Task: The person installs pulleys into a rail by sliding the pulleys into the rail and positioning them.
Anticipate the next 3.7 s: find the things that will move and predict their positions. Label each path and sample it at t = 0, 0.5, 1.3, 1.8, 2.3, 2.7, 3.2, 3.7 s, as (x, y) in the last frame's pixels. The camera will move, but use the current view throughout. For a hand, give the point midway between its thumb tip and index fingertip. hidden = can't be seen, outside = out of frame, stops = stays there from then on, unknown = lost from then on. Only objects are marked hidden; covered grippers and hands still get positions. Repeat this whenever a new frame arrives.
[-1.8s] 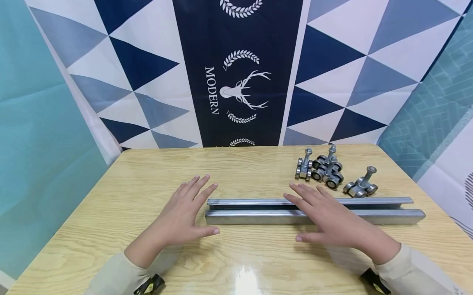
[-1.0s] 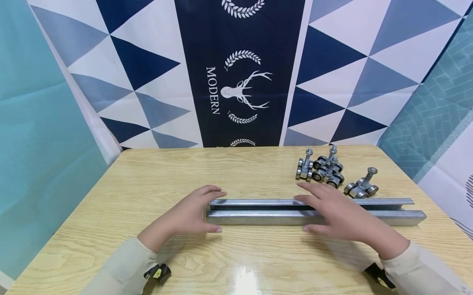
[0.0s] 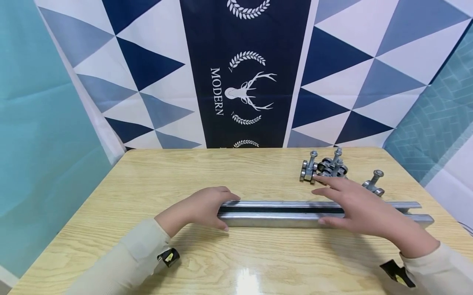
right hand: (323, 208) (334, 200) (350, 188) (361, 182) (372, 178) (379, 177) (381, 176) (389, 175)

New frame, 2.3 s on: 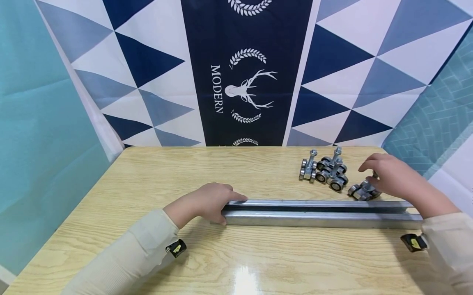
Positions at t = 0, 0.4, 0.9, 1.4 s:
right hand: (371, 178) (378, 177) (380, 175) (388, 175)

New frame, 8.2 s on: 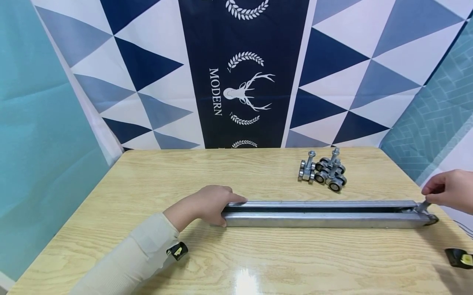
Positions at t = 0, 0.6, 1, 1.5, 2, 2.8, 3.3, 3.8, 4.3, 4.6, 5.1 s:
metal four-wheel pulley with bolt: hidden hidden (399, 211) (386, 210) (379, 210) (371, 210) (365, 210) (358, 210) (352, 209) (347, 210) (343, 210)

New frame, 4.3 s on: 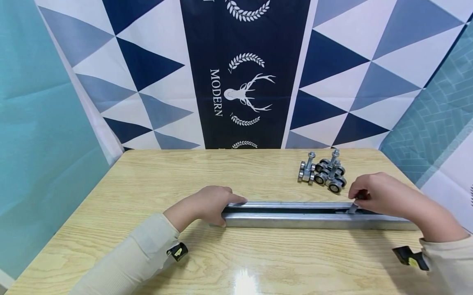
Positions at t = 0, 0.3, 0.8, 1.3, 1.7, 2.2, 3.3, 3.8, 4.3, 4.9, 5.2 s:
metal four-wheel pulley with bolt: (351, 211) (346, 211) (342, 211) (336, 211) (331, 211) (324, 211) (308, 211) (303, 211) (296, 211) (289, 211) (284, 211)
right hand: (361, 201) (356, 202) (351, 202) (345, 203) (340, 202) (332, 203) (319, 203) (311, 203) (306, 202) (299, 202) (294, 202)

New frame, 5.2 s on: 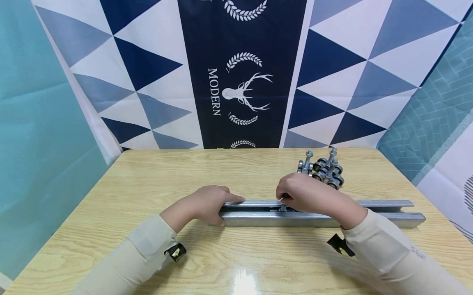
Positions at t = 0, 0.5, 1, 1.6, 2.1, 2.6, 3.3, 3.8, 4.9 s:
metal four-wheel pulley with bolt: (282, 210) (277, 210) (274, 210) (270, 210) (264, 210) (259, 209) (250, 210) (244, 210) (237, 210)
left hand: (240, 212) (239, 212) (234, 212) (229, 213) (227, 213) (223, 212) stops
right hand: (292, 201) (287, 199) (284, 200) (280, 200) (273, 198) (269, 199) (257, 203) (250, 202) (242, 203)

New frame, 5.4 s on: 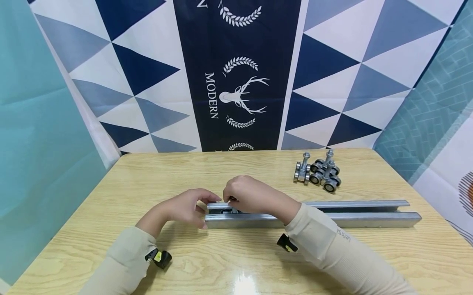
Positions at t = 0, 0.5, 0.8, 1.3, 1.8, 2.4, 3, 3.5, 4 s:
left hand: (221, 214) (231, 216) stops
right hand: (237, 204) (235, 204) (244, 200) (271, 192) (297, 179) (315, 169) (332, 169) (333, 167) (342, 172)

